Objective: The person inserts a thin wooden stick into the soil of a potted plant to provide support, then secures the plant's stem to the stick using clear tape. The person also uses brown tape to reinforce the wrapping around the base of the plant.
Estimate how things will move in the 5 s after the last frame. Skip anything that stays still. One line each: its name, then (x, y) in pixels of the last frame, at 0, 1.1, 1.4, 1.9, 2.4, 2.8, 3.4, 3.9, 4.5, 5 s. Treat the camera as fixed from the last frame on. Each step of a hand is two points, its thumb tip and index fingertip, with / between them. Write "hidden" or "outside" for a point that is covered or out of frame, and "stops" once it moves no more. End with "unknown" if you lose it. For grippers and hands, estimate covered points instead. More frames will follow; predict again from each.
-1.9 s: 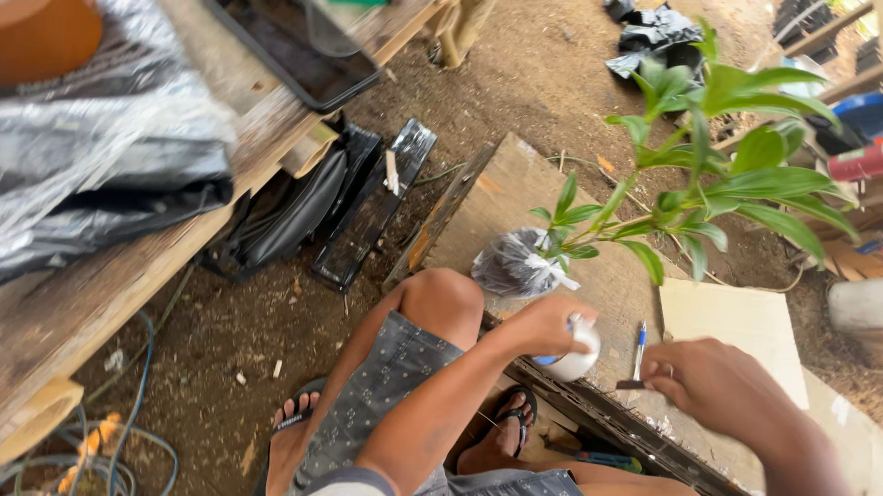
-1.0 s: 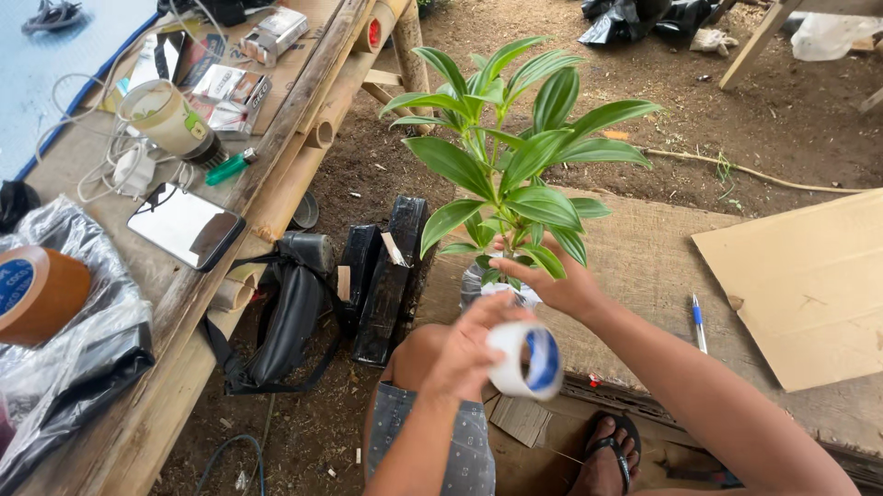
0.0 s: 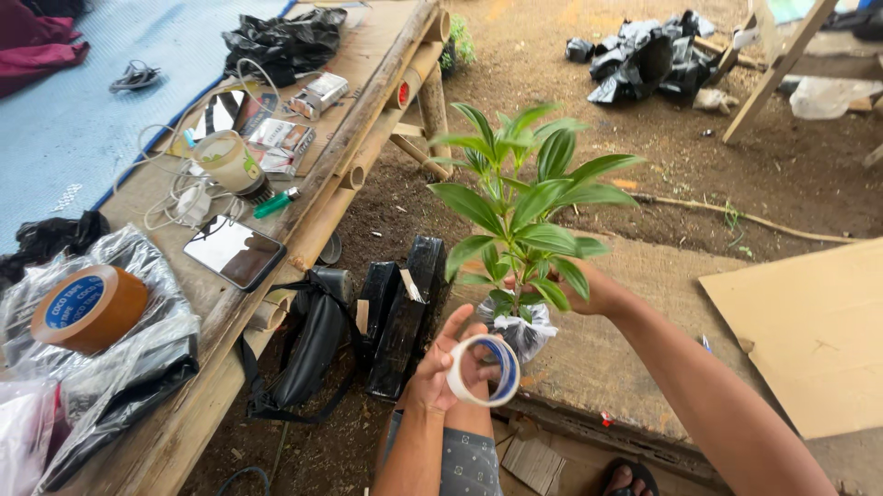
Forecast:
clear tape roll with blue core: (484, 371) (569, 371) (594, 394) (600, 394) (570, 406) (554, 405) (538, 406) (533, 411) (553, 402) (564, 396)
small dark cutter blade: hidden (680, 378) (680, 378) (680, 378) (651, 377) (627, 377) (592, 377) (567, 379) (621, 373) (662, 369)
left hand: (450, 357)/(469, 306) (549, 368)/(547, 356) (563, 366)/(566, 372) (572, 386)/(569, 384) (548, 361)/(549, 361) (546, 341)/(545, 339) (554, 349)/(554, 342) (557, 353)/(561, 339) (555, 336)/(550, 331) (556, 356)/(534, 343)
right hand: (524, 287)/(510, 277) (567, 383)/(568, 342) (591, 400)/(593, 401) (588, 399)/(593, 397) (660, 387)/(666, 375) (654, 365)/(664, 359) (595, 388)/(590, 371) (600, 403)/(574, 377) (616, 363)/(612, 354) (561, 369)/(552, 370)

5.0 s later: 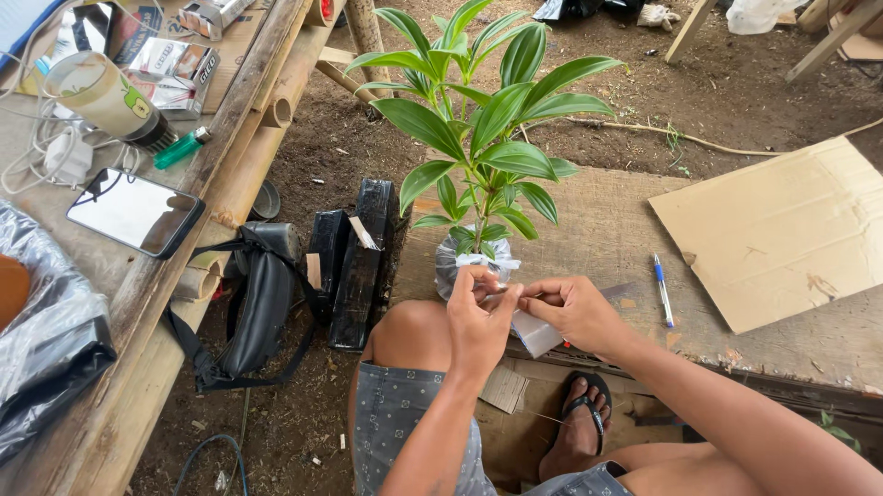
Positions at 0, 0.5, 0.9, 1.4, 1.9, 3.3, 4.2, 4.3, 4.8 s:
clear tape roll with blue core: (534, 329) (570, 280) stops
short strip of clear tape: hidden hidden hidden hidden (522, 323) (486, 301) (488, 283) (477, 275) (521, 231)
left hand: (519, 290)/(497, 280) (457, 287)/(452, 264) (504, 316)/(504, 288) (471, 272)/(474, 257) (495, 196)/(487, 180) (494, 186)/(490, 164) (495, 185)/(485, 151) (496, 190)/(486, 155) (498, 196)/(482, 154)
right hand: (525, 302)/(515, 304) (553, 302)/(547, 292) (547, 295)/(544, 275) (530, 316)/(536, 316) (536, 355)/(533, 294) (496, 315)/(479, 294) (493, 284)/(479, 270) (489, 281)/(476, 264) (522, 229)/(526, 215)

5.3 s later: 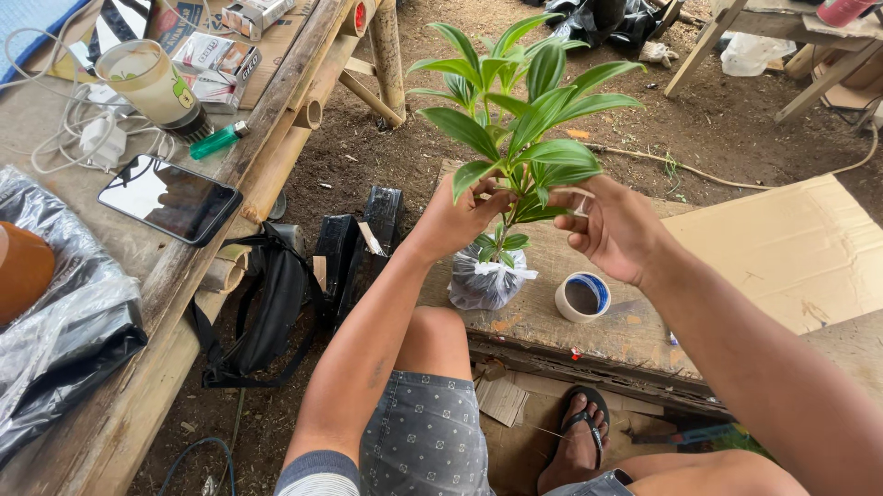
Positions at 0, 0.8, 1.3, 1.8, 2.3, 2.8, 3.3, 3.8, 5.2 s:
leafy green plant with plastic-wrapped root ball: (513, 168) (510, 168) (512, 168) (517, 172) (517, 176) (518, 190) (517, 179) (504, 182) (527, 171)
short strip of clear tape: (581, 207) hidden hidden (527, 211) (524, 208) (517, 208) hidden hidden (520, 206)
left hand: (510, 196)/(512, 186) (508, 193)/(507, 172) (502, 201)/(496, 181) (509, 217)/(500, 186) (509, 205)/(506, 189) (508, 200)/(508, 191) (515, 203)/(511, 193) (504, 202)/(494, 189) (520, 219)/(524, 195)
right hand: (573, 170)/(554, 183) (544, 196)/(537, 193) (536, 203)/(530, 188) (532, 212)/(534, 193) (531, 215)/(540, 201) (527, 213)/(530, 199) (527, 205)/(523, 180) (526, 205)/(519, 193) (525, 192)/(575, 168)

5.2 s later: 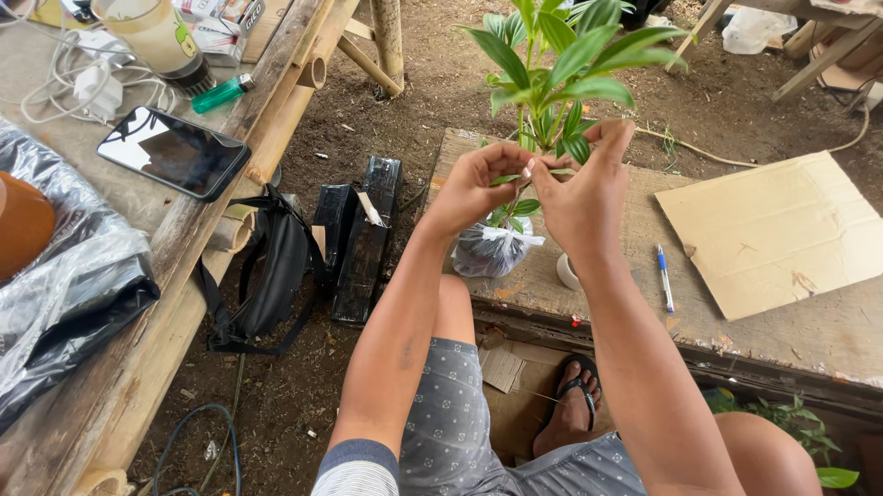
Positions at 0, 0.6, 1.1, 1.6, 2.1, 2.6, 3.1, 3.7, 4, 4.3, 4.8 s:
leafy green plant with plastic-wrapped root ball: (538, 135) (537, 133) (528, 133) (539, 127) (533, 134) (533, 133) (524, 134) (525, 138) (526, 140) (525, 153) (525, 156)
left hand: (528, 185)/(533, 161) (522, 157)/(531, 155) (519, 158)/(525, 158) (526, 156)/(533, 151) (530, 152)/(535, 158) (529, 158)/(531, 164) (519, 158)/(517, 164) (522, 150)/(514, 143) (517, 153)/(509, 141) (527, 154)/(499, 119) (522, 153)/(494, 103)
right hand: (537, 156)/(590, 131) (654, 166)/(641, 192) (552, 172)/(549, 158) (545, 168)/(545, 150) (545, 165)/(545, 151) (555, 143)/(542, 149) (537, 149)/(526, 149) (538, 152)/(547, 136) (526, 153)/(542, 140) (531, 151)/(543, 144) (550, 147)/(545, 144)

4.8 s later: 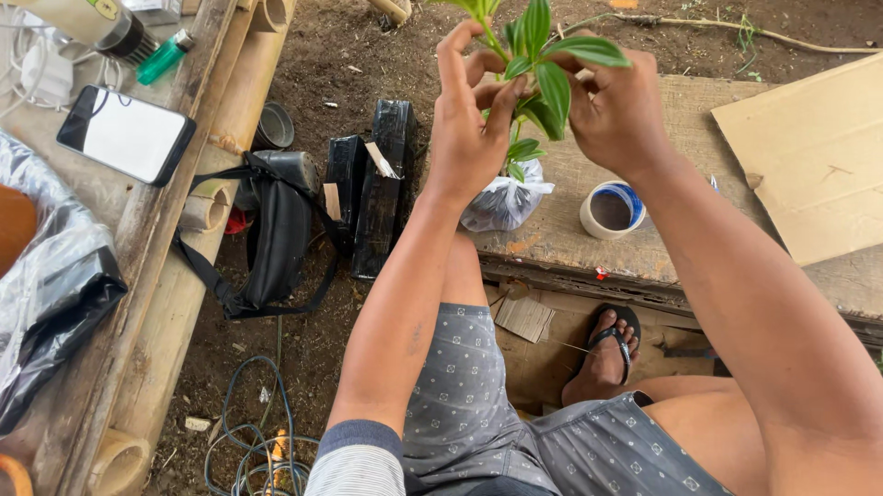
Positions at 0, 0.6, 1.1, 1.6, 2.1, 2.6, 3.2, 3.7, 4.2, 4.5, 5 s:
leafy green plant with plastic-wrapped root ball: (521, 85) (520, 90) (519, 84) (522, 81) (529, 62) (512, 63) (519, 67) (525, 54) (513, 57) (504, 67) (508, 56)
left hand: (519, 81)/(476, 21) (541, 78)/(486, 11) (542, 85)/(521, 32) (546, 101)/(516, 68) (525, 90)/(505, 64) (527, 94)/(509, 76) (520, 84)/(523, 79) (507, 101)/(506, 82) (469, 94)/(469, 87) (465, 119)/(450, 93) (494, 132)/(459, 105)
right hand: (551, 70)/(545, 67) (557, 81)/(559, 87) (552, 84)/(566, 95) (548, 120)/(533, 96) (561, 89)/(560, 69) (546, 88)/(549, 74) (536, 86)/(548, 83) (606, 140)/(592, 104) (585, 204)/(578, 183) (578, 211)/(571, 189) (582, 210)/(573, 193)

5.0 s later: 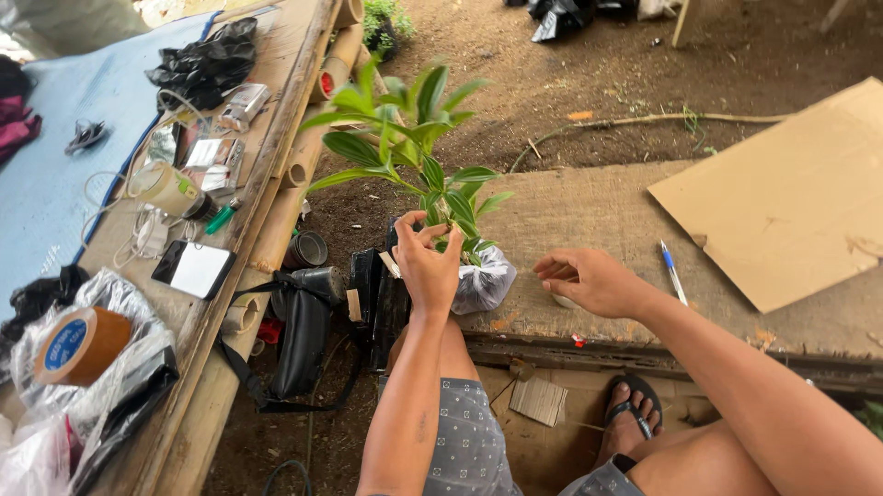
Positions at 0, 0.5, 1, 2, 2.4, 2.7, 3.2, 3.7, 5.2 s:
leafy green plant with plastic-wrapped root ball: (428, 186) (420, 188) (447, 185) (458, 207) stops
clear tape roll with blue core: (564, 293) (564, 293) (564, 293) (564, 293) (570, 279) (656, 201) (660, 208) (660, 208) hidden
left hand: (458, 232)/(427, 217) (471, 232)/(441, 204) (466, 279)/(438, 255) (449, 295)/(441, 263) (478, 329)/(492, 295) (491, 337)/(509, 313) (424, 345)/(429, 315) (383, 335)/(395, 295) (259, 346)/(252, 334)
right hand: (546, 285)/(539, 272) (548, 285)/(540, 272) (492, 311)/(493, 232) (568, 260)/(564, 253) (578, 290)/(565, 282) (659, 218)/(644, 203) (712, 228)/(739, 238) (604, 432)/(606, 392) (576, 263)/(582, 257)

